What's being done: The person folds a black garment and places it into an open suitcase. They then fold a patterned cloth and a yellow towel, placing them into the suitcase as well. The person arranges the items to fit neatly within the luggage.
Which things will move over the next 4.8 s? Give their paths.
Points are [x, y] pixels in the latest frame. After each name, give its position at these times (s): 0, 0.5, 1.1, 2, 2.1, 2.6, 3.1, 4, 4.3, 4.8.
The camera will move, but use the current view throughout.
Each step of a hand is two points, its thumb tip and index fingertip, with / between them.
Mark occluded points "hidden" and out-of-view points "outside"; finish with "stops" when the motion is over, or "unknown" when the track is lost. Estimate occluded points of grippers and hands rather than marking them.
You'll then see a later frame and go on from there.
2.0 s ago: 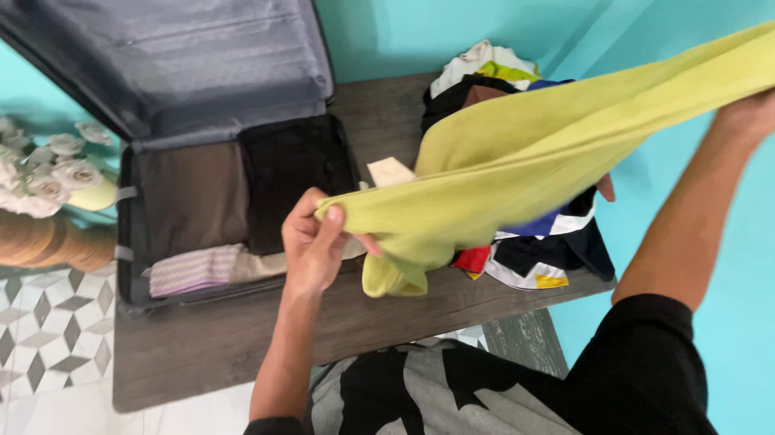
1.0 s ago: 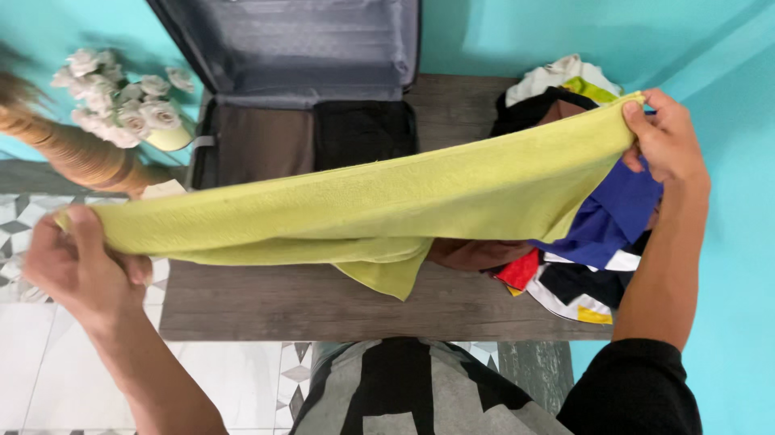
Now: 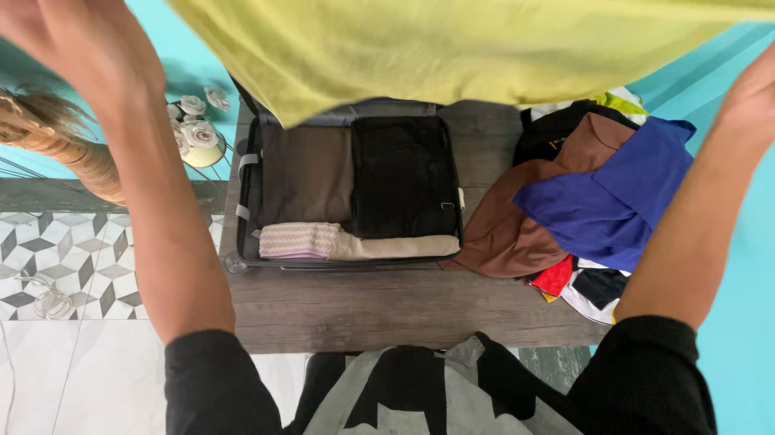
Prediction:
yellow towel: [424, 42] [375, 144] [385, 181] [377, 185] [377, 192] [376, 195] [373, 190] [409, 171] [407, 169] [386, 174]
left hand: outside [231, 214]/[236, 212] [230, 281]/[229, 270] [235, 274]/[237, 264] [225, 290]/[227, 277] [242, 307]/[241, 300] [298, 261]/[290, 255] [508, 224]/[505, 223] [525, 217]/[519, 211] [492, 231]/[486, 226]
right hand: outside [596, 190]/[586, 182] [568, 275]/[564, 275] [554, 283]/[547, 273] [562, 289]/[554, 277] [521, 308]/[512, 297] [520, 301]/[512, 289] [536, 229]/[517, 226] [514, 176]/[497, 176] [488, 133]/[481, 138]

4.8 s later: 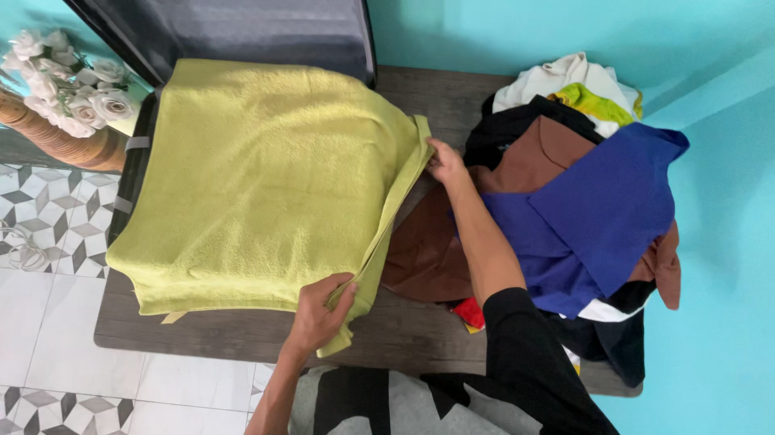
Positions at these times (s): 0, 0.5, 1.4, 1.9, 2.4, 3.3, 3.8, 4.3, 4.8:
yellow towel: [269, 193] [268, 191] [264, 194] [258, 190] [261, 200] [204, 236] [157, 221] [187, 201] [204, 198]
left hand: [353, 287]/[353, 278] [322, 301]/[326, 295] [270, 278]/[268, 270] [277, 271]/[275, 264] [274, 286]/[274, 279] [195, 357]/[201, 336] [116, 341]/[124, 328] [123, 307]/[127, 302] [117, 302]/[113, 299]
right hand: [428, 135]/[424, 138] [435, 96]/[421, 97] [455, 105]/[455, 100] [442, 124]/[453, 115] [470, 88]/[471, 81] [321, 11]/outside outside [156, 31]/[161, 22] [186, 65]/[192, 56]

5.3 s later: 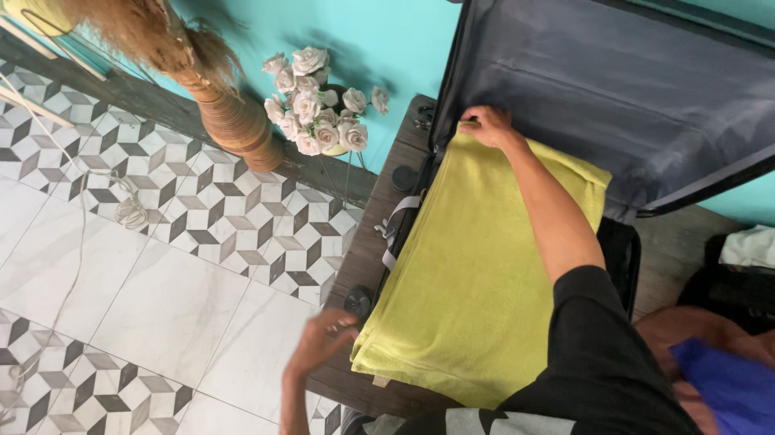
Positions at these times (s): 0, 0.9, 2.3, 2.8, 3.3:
yellow towel: [475, 263] [485, 287] [482, 318] [474, 311] [479, 317]
left hand: [356, 332]/[355, 321] [492, 177]/[490, 158] [454, 251]/[478, 242] [440, 236]/[464, 224] [441, 232]/[456, 223]
right hand: [461, 130]/[465, 122] [487, 171]/[503, 161] [612, 217]/[610, 197] [600, 234]/[606, 221] [606, 235]/[611, 220]

